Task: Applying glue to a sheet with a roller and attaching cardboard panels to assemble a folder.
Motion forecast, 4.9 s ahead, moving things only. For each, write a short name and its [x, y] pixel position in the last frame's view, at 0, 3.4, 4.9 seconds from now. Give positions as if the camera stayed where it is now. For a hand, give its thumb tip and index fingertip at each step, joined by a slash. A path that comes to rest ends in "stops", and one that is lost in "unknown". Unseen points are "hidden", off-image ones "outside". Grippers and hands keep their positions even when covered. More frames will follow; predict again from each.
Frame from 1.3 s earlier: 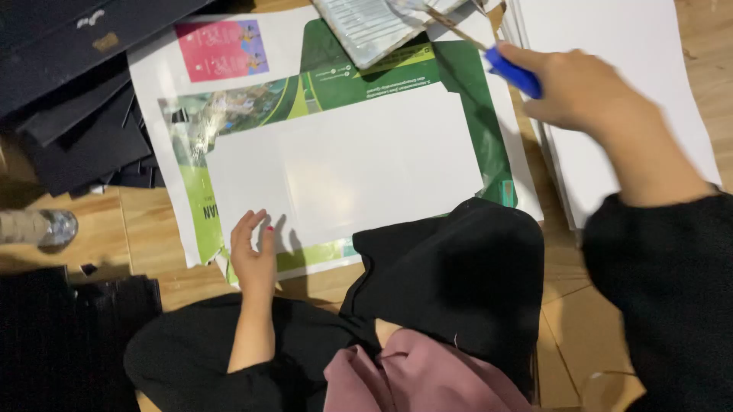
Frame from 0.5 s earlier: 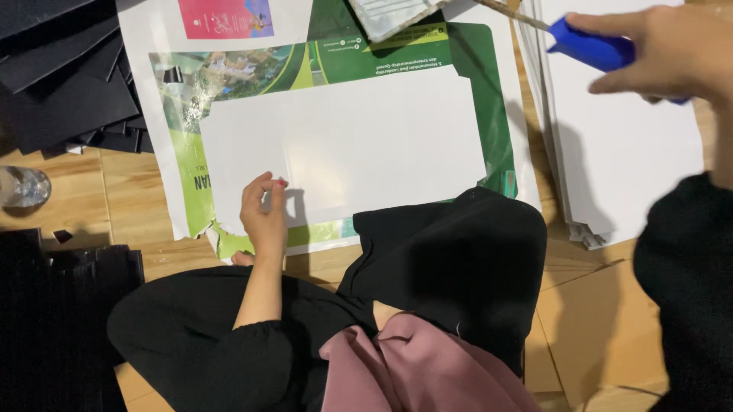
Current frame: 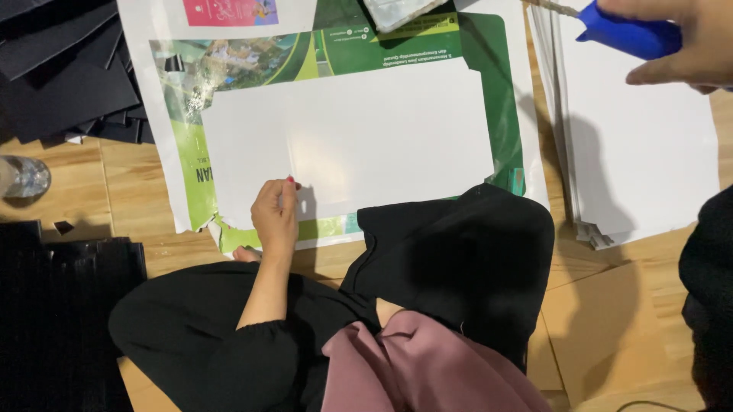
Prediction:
glue roller with blue handle: [555, 8] [506, 87] [451, 85]
left hand: [287, 181]/[299, 196] [353, 248]/[325, 218] [347, 252]/[324, 219]
right hand: [632, 80]/outside [602, 87]/[655, 66] [546, 74]/[566, 45]

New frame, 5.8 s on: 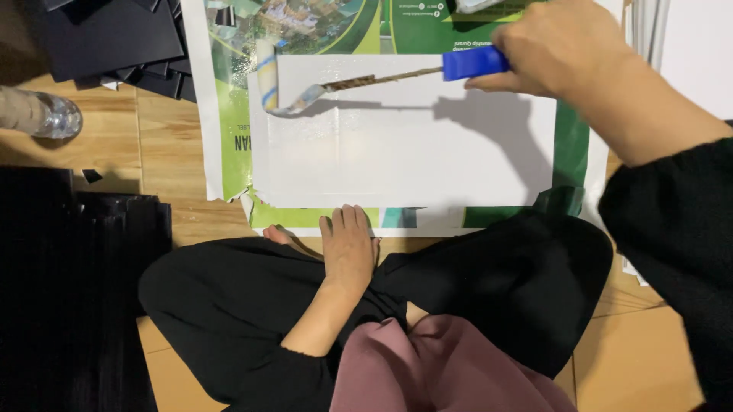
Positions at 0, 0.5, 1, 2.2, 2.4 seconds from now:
glue roller with blue handle: [387, 79] [469, 110] [542, 138] [616, 176] [485, 183]
left hand: [377, 238]/[355, 205] [378, 242]/[356, 209] [378, 248]/[356, 208] [393, 262]/[381, 257] [391, 263]/[381, 260]

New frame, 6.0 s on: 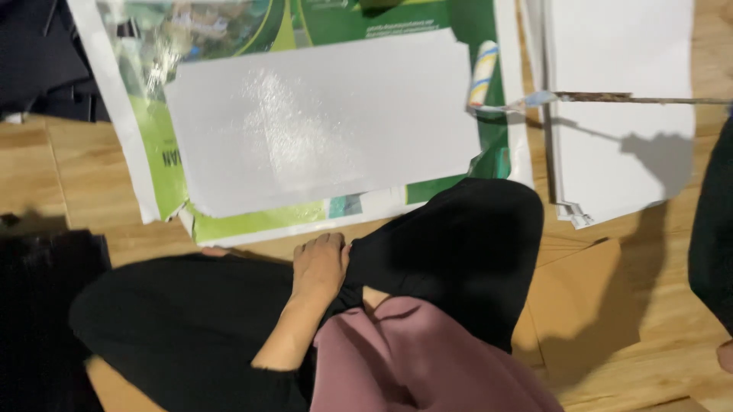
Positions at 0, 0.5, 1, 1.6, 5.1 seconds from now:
glue roller with blue handle: hidden hidden [590, 82] [381, 56] outside

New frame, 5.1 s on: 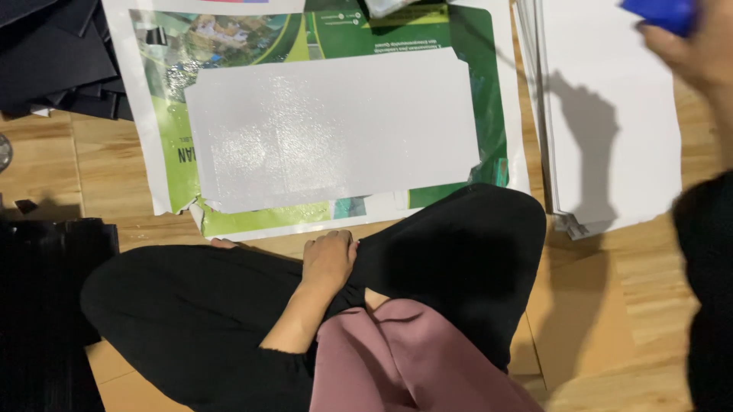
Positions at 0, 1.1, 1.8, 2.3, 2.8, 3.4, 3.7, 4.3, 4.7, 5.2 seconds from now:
glue roller with blue handle: [653, 9] hidden hidden hidden hidden [555, 87] stops
square brown cardboard panel: [580, 311] [580, 311] [580, 311] [585, 314] [528, 112] [329, 92] [336, 107] [345, 113] [342, 118] [342, 119]
left hand: [355, 242]/[347, 245] [378, 247]/[363, 262] [381, 270]/[362, 280] [378, 264]/[367, 278] [346, 182]/[354, 171] [280, 122]/[276, 98] [273, 135]/[278, 114] [279, 139]/[278, 125] [275, 137]/[277, 127] [277, 146]/[277, 129]
right hand: [624, 22]/[656, 6] [585, 183]/[579, 187] [576, 296]/[621, 284] [641, 303]/[662, 296] [647, 90]/[643, 94] [406, 119]/[417, 85] [407, 131]/[405, 120] [409, 127]/[412, 121] [407, 132]/[409, 127] [411, 136]/[407, 127]

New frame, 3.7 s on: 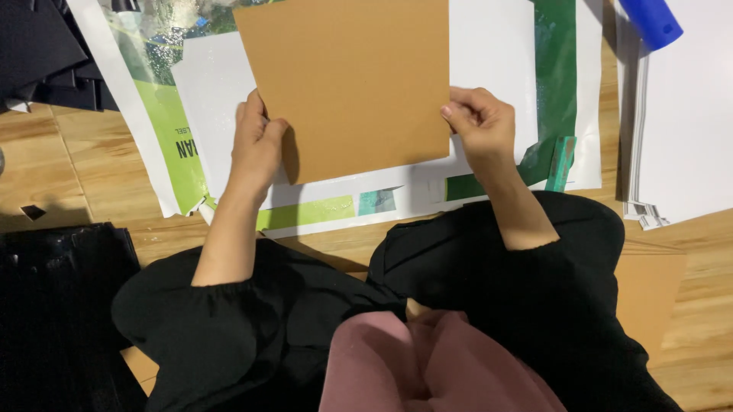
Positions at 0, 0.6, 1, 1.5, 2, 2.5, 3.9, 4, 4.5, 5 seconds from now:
square brown cardboard panel: [353, 82] [364, 86] [361, 92] [363, 95] stops
left hand: [277, 126]/[282, 97] [286, 124]/[283, 107] [282, 122]/[283, 109] [284, 132]/[282, 111] [286, 137]/[284, 111] [287, 141]/[292, 116] stops
right hand: [446, 111]/[443, 96] [447, 101]/[452, 92] [444, 107]/[446, 99] [449, 113]/[444, 101] [446, 118]/[444, 104] [449, 123]/[445, 112] stops

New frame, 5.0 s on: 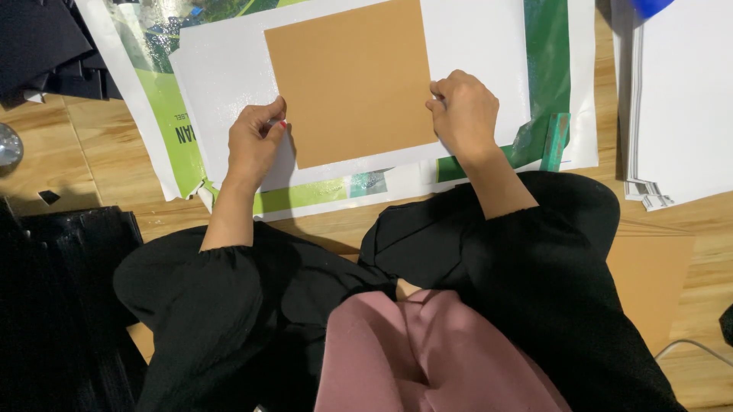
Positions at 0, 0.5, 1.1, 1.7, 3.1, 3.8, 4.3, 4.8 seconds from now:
narrow brown cardboard panel: [141, 340] [141, 340] [141, 340] [141, 340] [141, 340] [141, 340] [141, 340] [305, 207]
left hand: [280, 124]/[285, 101] [281, 124]/[286, 101] [282, 126]/[287, 102] [282, 128]/[288, 103] [316, 124]/[322, 62] [202, 340]/[163, 317] [232, 387]/[152, 364] unknown
right hand: [437, 102]/[435, 100] [440, 103]/[445, 111] [438, 103]/[445, 113] [442, 101]/[445, 115] [418, 89]/[394, 23] [402, 129]/[410, 129] [410, 124]/[414, 126] [330, 206]/[301, 190]

